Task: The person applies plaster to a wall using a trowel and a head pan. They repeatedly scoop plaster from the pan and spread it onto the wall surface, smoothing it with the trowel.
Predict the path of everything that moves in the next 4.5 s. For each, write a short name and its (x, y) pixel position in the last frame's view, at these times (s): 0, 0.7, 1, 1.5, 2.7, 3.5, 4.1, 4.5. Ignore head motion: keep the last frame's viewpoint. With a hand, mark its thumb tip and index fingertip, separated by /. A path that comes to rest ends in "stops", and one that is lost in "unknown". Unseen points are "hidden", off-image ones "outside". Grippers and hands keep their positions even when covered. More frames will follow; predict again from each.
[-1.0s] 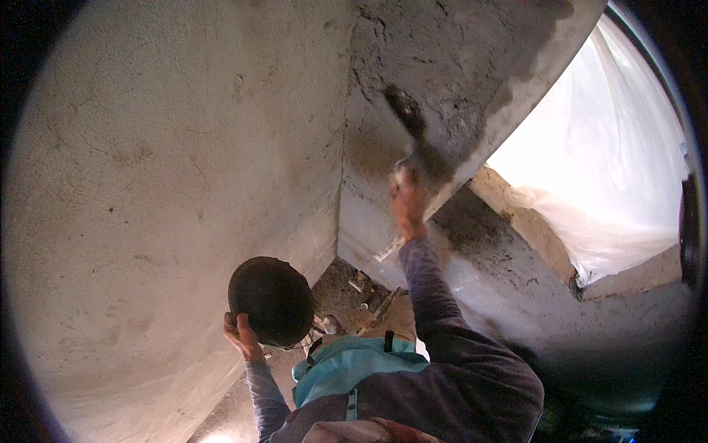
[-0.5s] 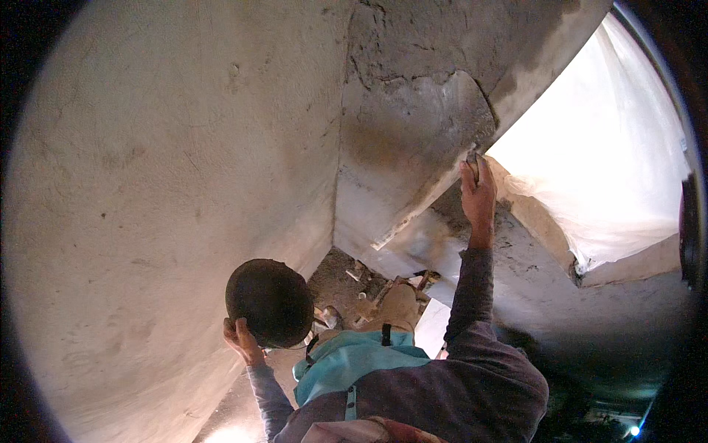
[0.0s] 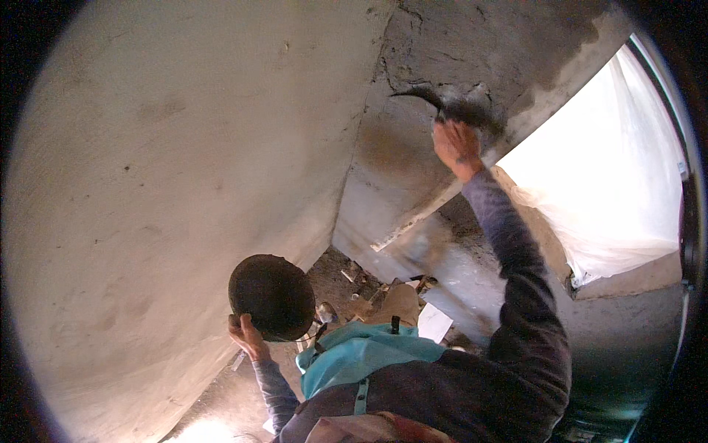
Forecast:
pointed metal trowel: (429, 101) (456, 69) (461, 105) (429, 217) (346, 250) (447, 138) (520, 136) (456, 115)
round black plaster pan: (272, 297) (274, 312) (275, 301) (313, 266) (349, 233) (293, 276) stops
left hand: (247, 314)/(245, 324) (251, 330)/(250, 335) (250, 316)/(250, 321) (282, 271)/(279, 272) (312, 240)/(301, 250) (261, 284)/(259, 292) stops
right hand: (437, 130)/(440, 128) (459, 104)/(470, 98) (457, 150)/(467, 147) (447, 225)/(452, 218) (374, 280)/(368, 270) (440, 190)/(450, 174) (506, 181)/(511, 173) (442, 152)/(436, 147)

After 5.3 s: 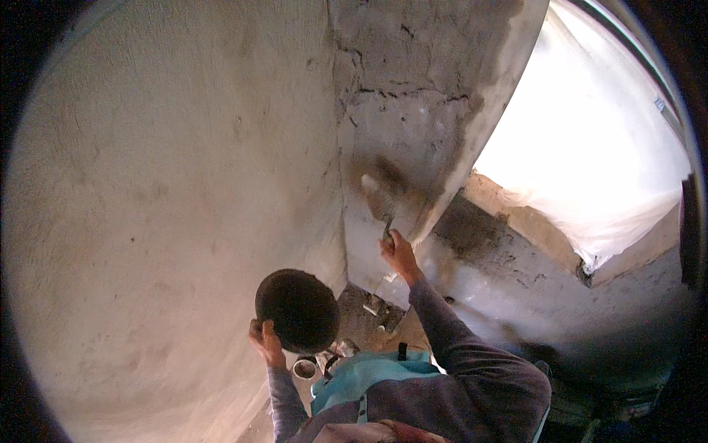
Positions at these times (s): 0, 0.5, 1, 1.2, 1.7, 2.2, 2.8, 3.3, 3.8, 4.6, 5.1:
pointed metal trowel: (379, 203) (332, 278) (343, 268) (340, 275) (354, 301) (341, 283) (320, 209) (395, 157) (381, 95) (417, 115) (486, 118)
round black plaster pan: (298, 311) (323, 269) (332, 273) (333, 271) (343, 277) (335, 278) (308, 294) (300, 306) (294, 311) (293, 311) (307, 306)
left hand: (269, 321)/(267, 330) (285, 272)/(275, 281) (295, 267)/(284, 275) (301, 267)/(295, 273) (323, 277)/(309, 284) (299, 286)/(290, 297) (276, 305)/(270, 316) (272, 318)/(268, 328) (267, 324)/(265, 331) (268, 324)/(264, 335) (276, 317)/(272, 327)
right hand: (377, 242)/(386, 233) (350, 300)/(350, 285) (354, 295)/(355, 283) (360, 296)/(360, 282) (359, 316)/(364, 306) (378, 311)/(371, 302) (403, 225)/(385, 229) (393, 210)/(404, 191) (372, 135)/(386, 125) (414, 155)/(426, 149) (474, 164)/(484, 157)

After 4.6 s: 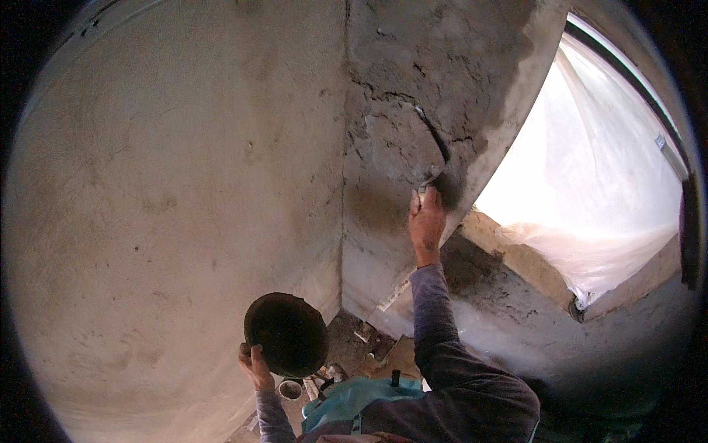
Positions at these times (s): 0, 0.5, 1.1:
pointed metal trowel: (421, 153) (488, 159) (346, 301)
round black plaster pan: (285, 334) (300, 331) (328, 304)
left hand: (259, 345)/(255, 355) (268, 339)/(263, 348) (300, 308)/(294, 312)
right hand: (415, 192)/(427, 187) (473, 205)/(483, 197) (354, 328)/(356, 318)

